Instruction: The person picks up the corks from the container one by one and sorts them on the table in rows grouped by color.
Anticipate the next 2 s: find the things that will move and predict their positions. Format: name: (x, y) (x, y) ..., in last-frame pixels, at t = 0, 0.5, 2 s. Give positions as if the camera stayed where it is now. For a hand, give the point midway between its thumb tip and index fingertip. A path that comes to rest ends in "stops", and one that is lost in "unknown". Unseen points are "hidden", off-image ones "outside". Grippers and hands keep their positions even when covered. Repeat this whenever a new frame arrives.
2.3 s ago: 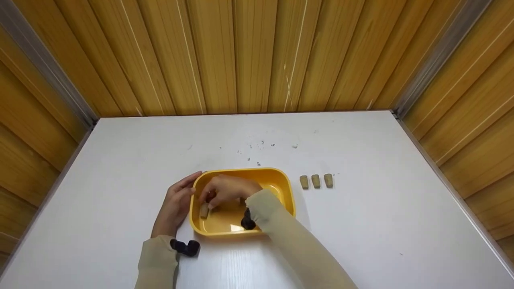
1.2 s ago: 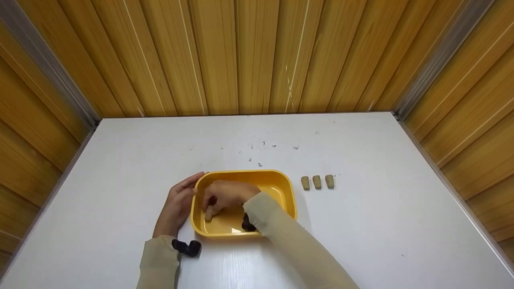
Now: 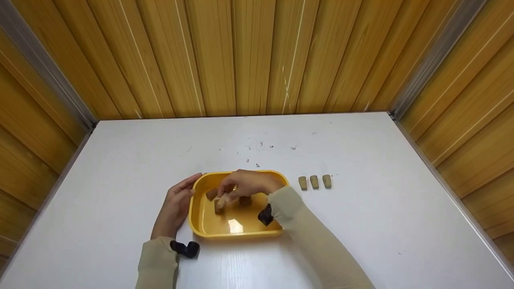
light tan cork: (222, 202) (240, 190) (293, 170)
right hand: (226, 203) (243, 190) (296, 168)

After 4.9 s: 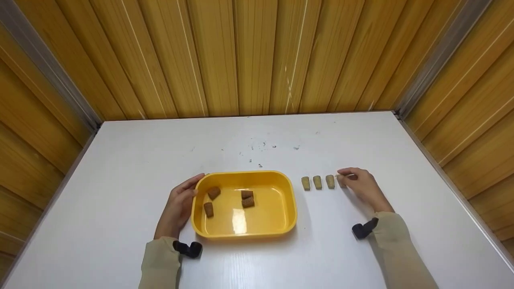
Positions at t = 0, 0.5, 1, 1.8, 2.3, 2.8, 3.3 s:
right hand: (343, 177) (344, 177) (344, 178) (345, 177) (347, 174) (344, 167) (330, 163)

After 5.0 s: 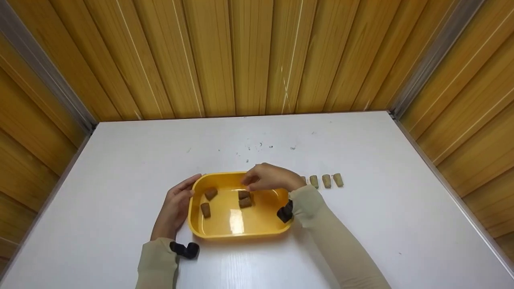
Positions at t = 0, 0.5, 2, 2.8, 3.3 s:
dark brown cork: (244, 194) (243, 195) (242, 198) (243, 191) (251, 180)
right hand: (250, 190) (244, 197) (248, 203) (248, 195) (256, 180)

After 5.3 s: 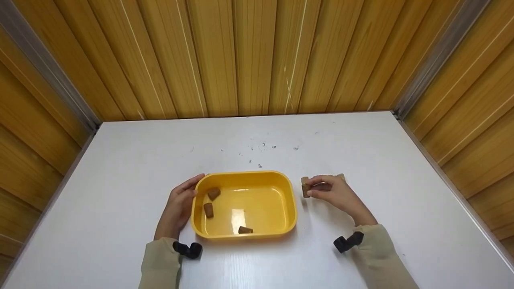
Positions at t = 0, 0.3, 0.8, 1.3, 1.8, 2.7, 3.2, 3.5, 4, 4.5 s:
dark brown cork: (306, 191) (309, 196) (312, 202) stops
right hand: (311, 191) (314, 197) (317, 201) (316, 201) (316, 201) (318, 199) (319, 195) (317, 190) (298, 188) (276, 197)

